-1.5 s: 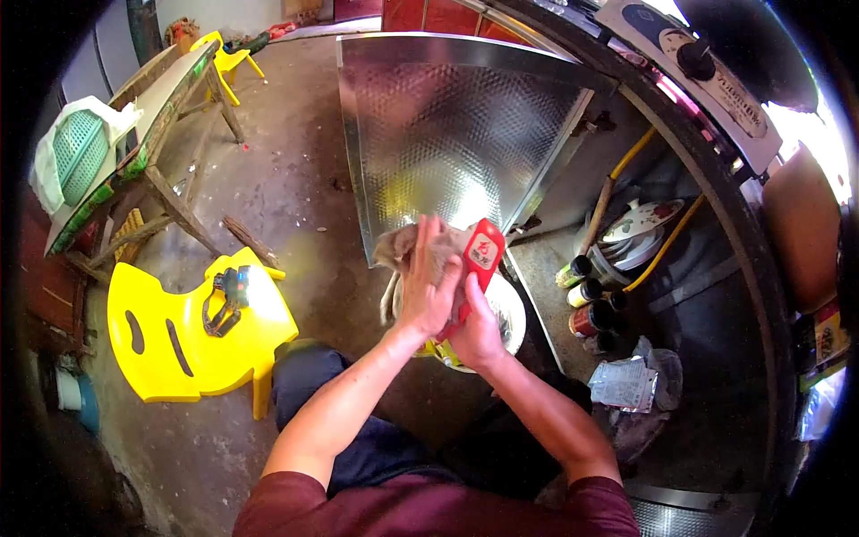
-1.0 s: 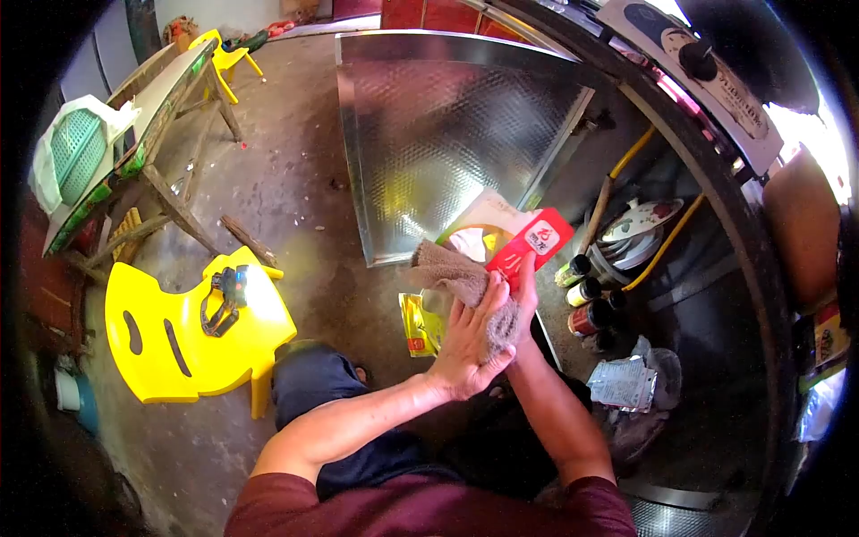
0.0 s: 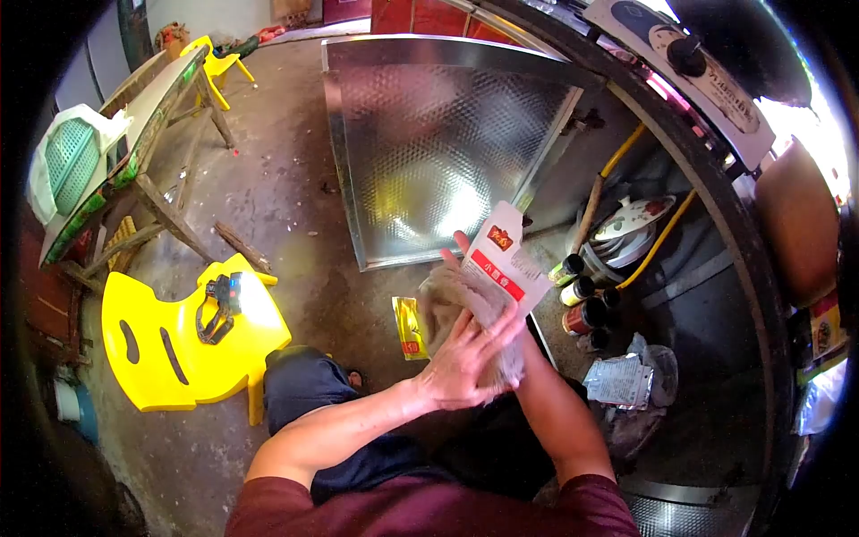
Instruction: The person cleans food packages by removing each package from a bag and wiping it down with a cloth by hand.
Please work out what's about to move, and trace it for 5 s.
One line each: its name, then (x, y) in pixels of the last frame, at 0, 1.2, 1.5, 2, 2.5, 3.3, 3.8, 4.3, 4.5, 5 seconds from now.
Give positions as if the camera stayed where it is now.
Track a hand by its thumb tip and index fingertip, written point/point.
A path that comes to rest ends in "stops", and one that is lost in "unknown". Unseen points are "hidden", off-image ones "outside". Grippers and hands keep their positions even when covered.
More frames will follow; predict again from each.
brownish-grey cloth: (463, 306) (433, 311) (443, 326) (428, 295) (456, 292) (459, 265) (466, 310) (501, 337) (501, 360) (485, 343)
red and white spice packet: (502, 271) (490, 272) (463, 276) (449, 246) (495, 272) (505, 272) (492, 275) (544, 302) (601, 298) (606, 375)
left hand: (516, 381)/(519, 317) (506, 344)/(473, 290) (427, 270)/(413, 247) (428, 253)/(414, 251) (500, 334)/(489, 278) (504, 348)/(495, 291) (484, 297)/(441, 257) (498, 309)/(490, 299) (509, 327)/(502, 311) (490, 314)/(484, 302)
right hand: (509, 262)/(479, 232) (508, 261)/(470, 239) (498, 267)/(446, 248) (534, 246)/(518, 232) (513, 258)/(463, 237) (514, 265)/(476, 244) (543, 264)/(484, 251) (555, 279)/(546, 283) (624, 289)/(617, 287) (615, 364)/(615, 369)

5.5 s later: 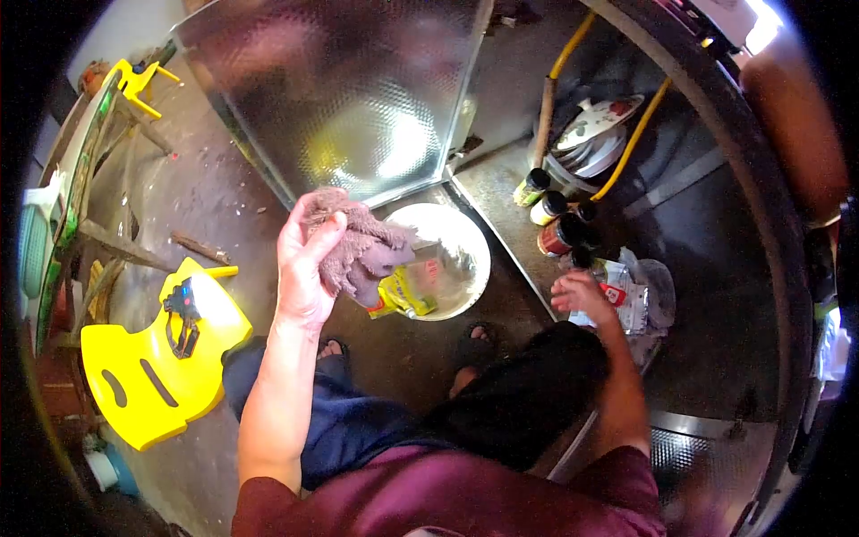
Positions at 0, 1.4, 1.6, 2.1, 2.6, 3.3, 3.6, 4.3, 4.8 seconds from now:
brownish-grey cloth: (357, 248) (397, 336) (373, 321) (324, 268) (332, 281) (309, 275) (336, 300) (337, 229) (322, 236)
clear bag of brown spice with white label: hidden (439, 235) (410, 243) (388, 238) (375, 199) (298, 173) (385, 171) (385, 166) (384, 184)
left hand: (338, 215)/(341, 195) (434, 279)/(396, 230) (374, 230)/(383, 228) (322, 180)/(332, 186) (357, 222)/(359, 204) (305, 215)/(305, 201) (324, 243)/(328, 188) (410, 272)/(405, 214) (384, 247)/(372, 200)
right hand: (563, 280)/(556, 287) (468, 206)/(457, 205) (469, 239)/(438, 200) (410, 230)/(407, 198) (416, 183)/(414, 172) (357, 228)/(363, 158) (412, 170)/(378, 162) (438, 170)/(371, 160) (412, 191)/(356, 186)

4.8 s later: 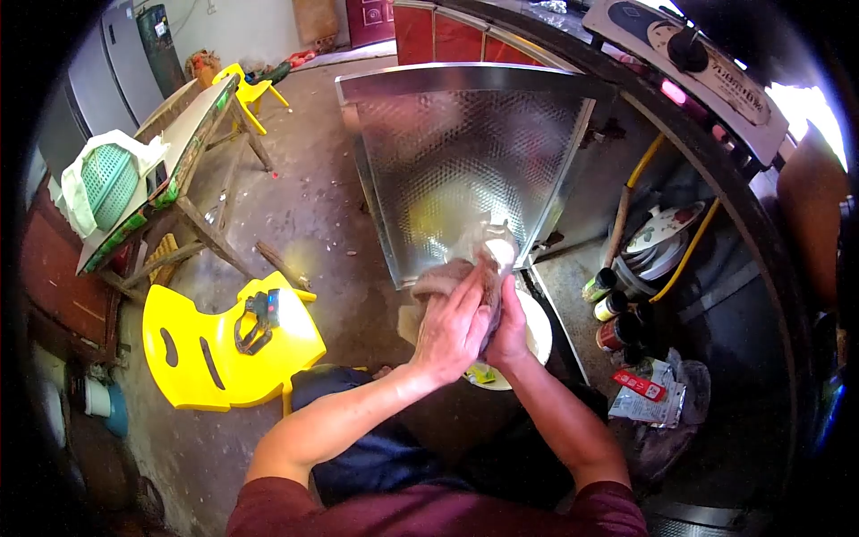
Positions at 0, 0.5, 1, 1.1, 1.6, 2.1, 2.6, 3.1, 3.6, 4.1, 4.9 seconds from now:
brownish-grey cloth: (438, 293) (438, 273) (424, 303) (422, 281) (478, 338) (501, 310) (437, 303) (454, 363) (437, 354) stops
clear bag of brown spice with white label: (493, 264) (504, 269) (467, 302) (474, 305) (519, 279) (515, 264) (528, 307) (534, 285) (493, 267) (487, 337) (468, 246)
left hand: (484, 312)/(482, 274) (447, 291)/(441, 261) (438, 246)/(439, 227) (426, 247)/(437, 238) (504, 333)/(500, 307) (503, 317)/(535, 274) (414, 240)/(437, 237) (476, 329)/(487, 304) (452, 329)/(446, 279) (455, 323)/(457, 285) (432, 291)/(439, 278)
right hand: (514, 275)/(469, 261) (542, 262)/(498, 237) (489, 290)/(458, 282) (502, 281)/(465, 279) (536, 255)/(516, 256) (514, 271)/(509, 251) (562, 250)/(545, 243) (541, 264)/(514, 259) (494, 306)/(502, 272) (482, 334)/(489, 275) (506, 289)/(511, 266)

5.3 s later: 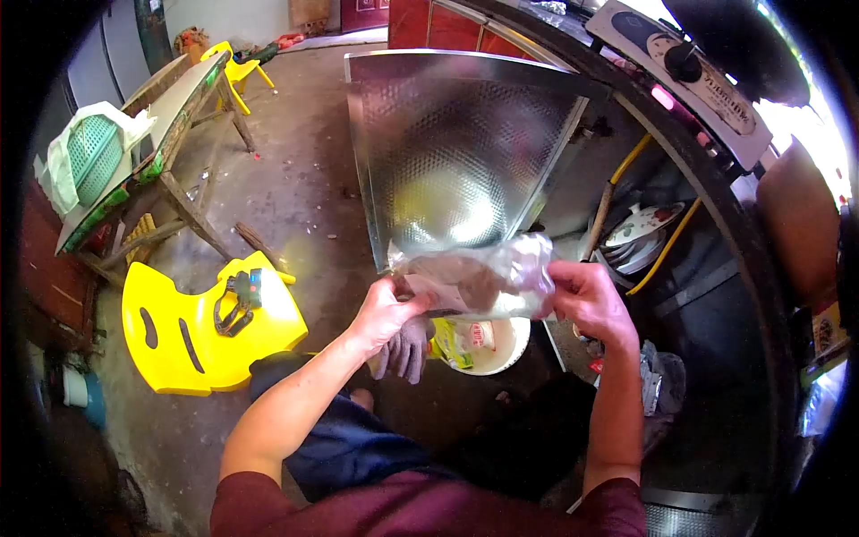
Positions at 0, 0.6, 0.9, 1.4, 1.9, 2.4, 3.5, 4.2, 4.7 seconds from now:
brownish-grey cloth: (401, 349) (399, 358) (406, 361) (413, 363) (407, 363) (414, 367) (414, 347) (421, 258) (452, 327)
clear bag of brown spice with white label: (472, 279) (468, 294) (467, 298) (464, 300) (458, 294) (459, 301) (458, 262) (495, 257) (546, 287)
left hand: (434, 298)/(437, 285) (435, 309)/(439, 296) (444, 319)/(448, 307) (448, 328)/(444, 303) (454, 320)/(458, 296) (461, 333)/(461, 306) (431, 291)/(441, 275) (476, 304)/(481, 266) (479, 297)/(475, 286)
right hand: (541, 290)/(531, 268) (505, 306)/(505, 298) (504, 310)/(497, 286) (480, 322)/(484, 278) (478, 305)/(480, 269) (463, 312)/(467, 285) (476, 305)/(497, 258) (486, 279)/(477, 266) (561, 292)/(562, 281)

